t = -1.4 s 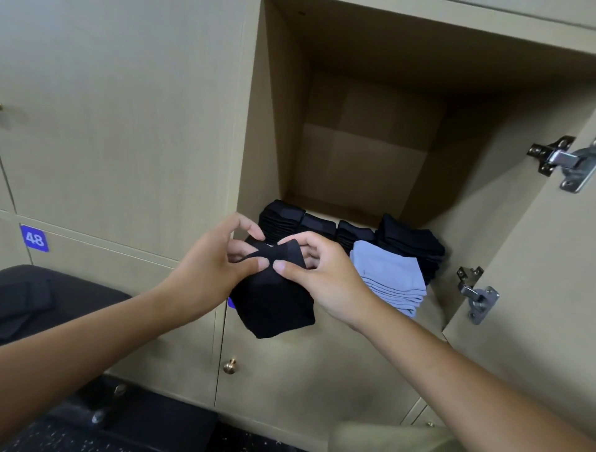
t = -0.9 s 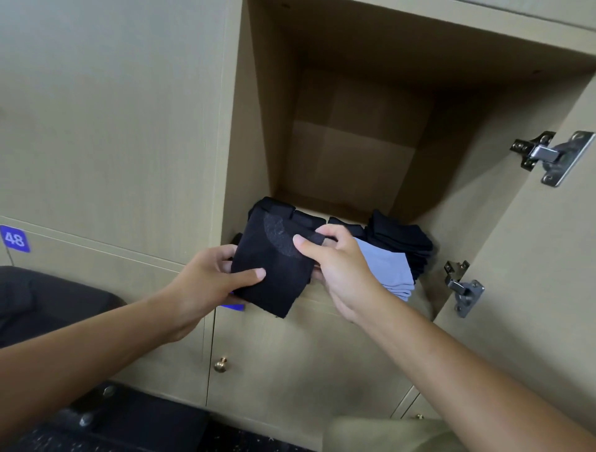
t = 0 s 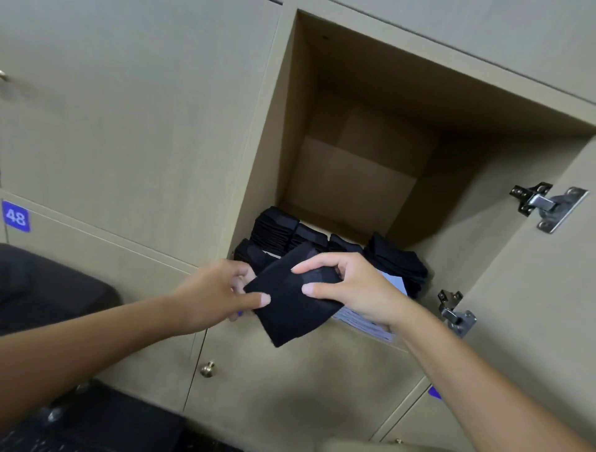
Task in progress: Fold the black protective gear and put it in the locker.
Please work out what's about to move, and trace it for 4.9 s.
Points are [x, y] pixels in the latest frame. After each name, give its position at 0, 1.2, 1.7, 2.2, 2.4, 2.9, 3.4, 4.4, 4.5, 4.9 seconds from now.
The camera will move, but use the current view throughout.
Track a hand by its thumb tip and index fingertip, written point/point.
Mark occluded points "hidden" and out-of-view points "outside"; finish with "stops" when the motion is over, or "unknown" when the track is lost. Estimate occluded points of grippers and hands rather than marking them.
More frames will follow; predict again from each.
black padded sleeve: [292, 295] [399, 230] [394, 246] [381, 254] [379, 252] [393, 259] stops
long black strap: hidden hidden hidden hidden hidden hidden hidden [44, 322] [44, 322] [59, 329]
left hand: [268, 297]/[249, 299] [274, 328]/[261, 328] [269, 330]/[256, 330] [265, 330]/[250, 329] [256, 327]/[242, 325] [217, 312]/[205, 314] [178, 306]/[170, 308] outside/[13, 283] [13, 328]/[26, 279] [51, 355]/[58, 295]
right hand: [305, 287]/[295, 270] [408, 231]/[405, 218] [398, 246]/[405, 240] [376, 236]/[382, 235] [376, 233]/[382, 234] [350, 238]/[343, 242] [260, 297]/[256, 293] [184, 339]/[178, 319] stops

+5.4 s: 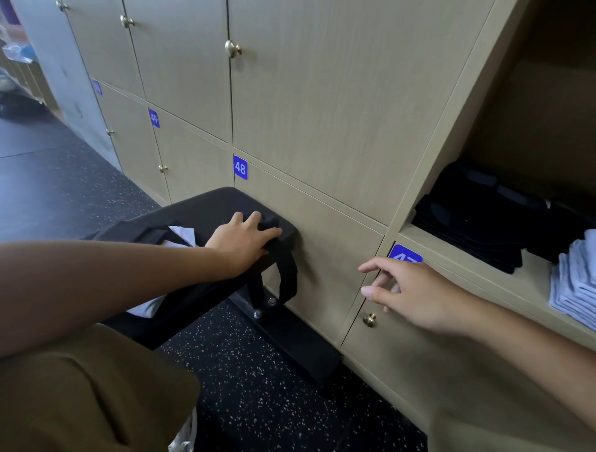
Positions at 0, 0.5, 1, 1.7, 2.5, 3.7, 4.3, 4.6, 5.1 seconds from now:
long black strap: [283, 261] [307, 227] [358, 222] [409, 222] [438, 241] [469, 222] [465, 216] [462, 219] [452, 214]
black wrist wrap: hidden hidden [337, 269] [359, 295] [364, 279] [373, 278] [347, 279] [345, 278] [358, 264]
black wrist wrap: hidden hidden [323, 284] [347, 306] [360, 303] [383, 288] [354, 287] [351, 287] [372, 270]
left hand: [268, 246]/[281, 223] [279, 216]/[279, 207] [342, 235]/[350, 232] [376, 258]/[381, 266] [378, 259]/[383, 249] [413, 260]/[396, 248] [378, 270]/[372, 257] [376, 270]/[370, 258] [384, 248]/[376, 242]
right hand: [362, 286]/[357, 270] [373, 278]/[366, 262] [381, 238]/[384, 216] [404, 232]/[405, 254] [444, 240]/[434, 252] [467, 246]/[469, 208] [472, 224]/[474, 198] [464, 237]/[462, 209] [459, 219]/[460, 203]

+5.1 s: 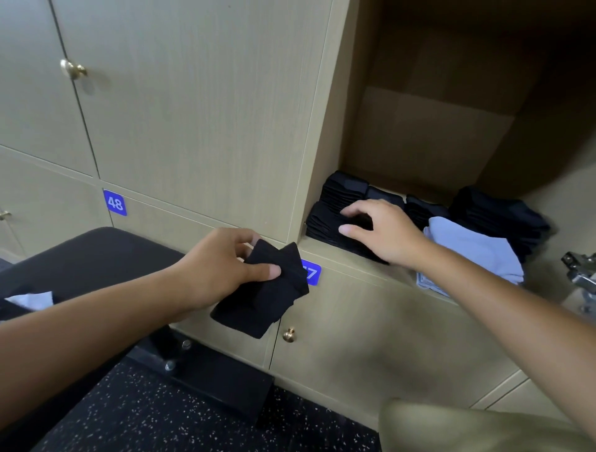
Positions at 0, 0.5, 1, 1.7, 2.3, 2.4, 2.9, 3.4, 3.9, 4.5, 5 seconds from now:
long black strap: [335, 224] [355, 203] stops
black wrist wrap: [258, 291] [274, 269] [298, 268] [300, 242] [401, 184] [399, 185] [389, 188] stops
black wrist wrap: [272, 294] [290, 220] [276, 311] [276, 289] [301, 284] [301, 281] [284, 271] [292, 261] [309, 244] [332, 241] [333, 241]
left hand: [279, 270]/[272, 264] [282, 242]/[291, 237] [297, 249]/[299, 218] [294, 248]/[280, 222] [321, 265]/[318, 239] [320, 263]/[319, 238] [300, 259]/[303, 232] [308, 247]/[311, 224] [315, 223]/[317, 203] [316, 234]/[317, 212] [321, 222]/[313, 234]
right hand: [341, 226]/[341, 211] [301, 242]/[307, 241] [319, 236]/[320, 246] [325, 241]/[326, 222] [417, 186]/[414, 171] [411, 189]/[411, 171] [395, 194]/[397, 182] [392, 184]/[393, 181] [336, 251]/[337, 243] [340, 225]/[341, 209] [339, 214]/[341, 203]

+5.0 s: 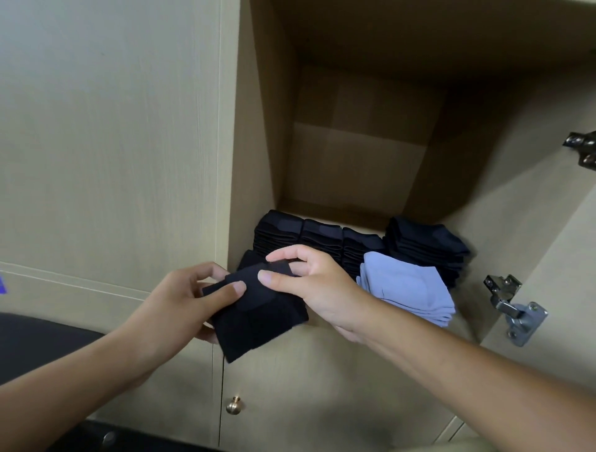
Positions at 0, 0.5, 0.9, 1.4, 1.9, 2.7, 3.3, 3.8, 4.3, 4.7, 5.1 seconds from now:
black wrist wrap: [256, 308] [248, 271] [299, 236] [287, 210] [283, 212] [278, 220] stops
left hand: [242, 285]/[236, 299] [234, 271]/[219, 275] [228, 312]/[221, 307] [216, 320]/[212, 313] [206, 327]/[201, 323] [174, 340]/[170, 337] outside outside outside outside outside
right hand: [261, 274]/[266, 258] [265, 272]/[275, 253] [315, 228]/[309, 216] [303, 213]/[300, 199] [292, 215]/[301, 208] [281, 248]/[285, 252] [156, 331]/[159, 325] [44, 397]/[52, 382] outside outside outside

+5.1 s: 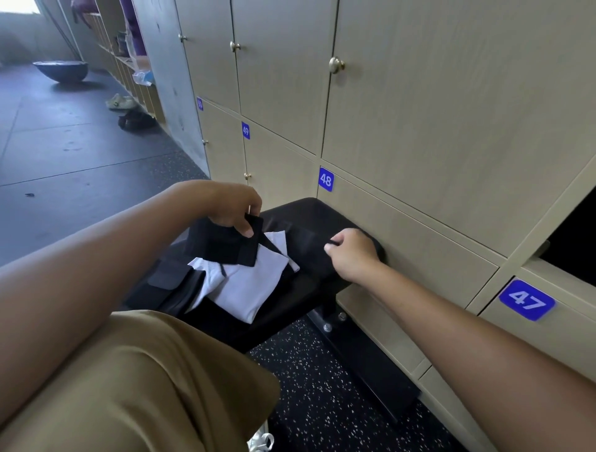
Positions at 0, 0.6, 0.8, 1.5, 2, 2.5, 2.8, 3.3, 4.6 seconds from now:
black wrist wrap: [224, 241] [303, 230] [329, 246] [379, 271] [404, 281] [416, 290] [442, 315] [428, 331] [449, 288]
long black strap: [312, 247] [404, 205] [419, 206] [422, 231] [470, 253] [507, 296] [536, 274] [508, 310] outside
left hand: [249, 233]/[249, 221] [320, 197]/[304, 195] [339, 210]/[327, 199] [399, 230]/[391, 241] [437, 238]/[423, 240] [506, 261]/[475, 275] [504, 273]/[469, 283] [491, 302]/[461, 304] [540, 222]/[478, 270]
right hand: [329, 243]/[332, 240] [415, 198]/[413, 198] [442, 196]/[438, 194] [445, 282]/[440, 277] [486, 275]/[483, 269] [518, 276]/[513, 256] [551, 270]/[563, 247] [495, 339]/[498, 308] [595, 319]/outside

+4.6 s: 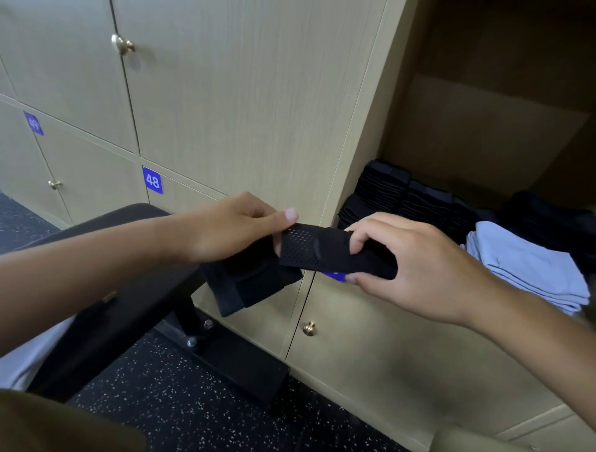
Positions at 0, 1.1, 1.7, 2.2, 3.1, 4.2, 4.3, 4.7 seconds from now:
black wrist wrap: [250, 278] [249, 282] [284, 243] [304, 224] [397, 195] [436, 178] [436, 179] [435, 183]
long black strap: [335, 251] [381, 221] [408, 210] stops
left hand: [304, 203]/[275, 254] [292, 243]/[275, 266] [289, 225]/[294, 203] [297, 202]/[290, 180] [324, 207]/[312, 201] [327, 253]/[324, 244] [328, 253]/[324, 244] [318, 252]/[316, 242]
right hand: [351, 275]/[356, 255] [381, 239]/[389, 220] [334, 233]/[345, 223] [329, 242]/[331, 235] [406, 188]/[412, 173] [451, 184]/[448, 173] [450, 185]/[448, 176] [452, 189]/[453, 183]

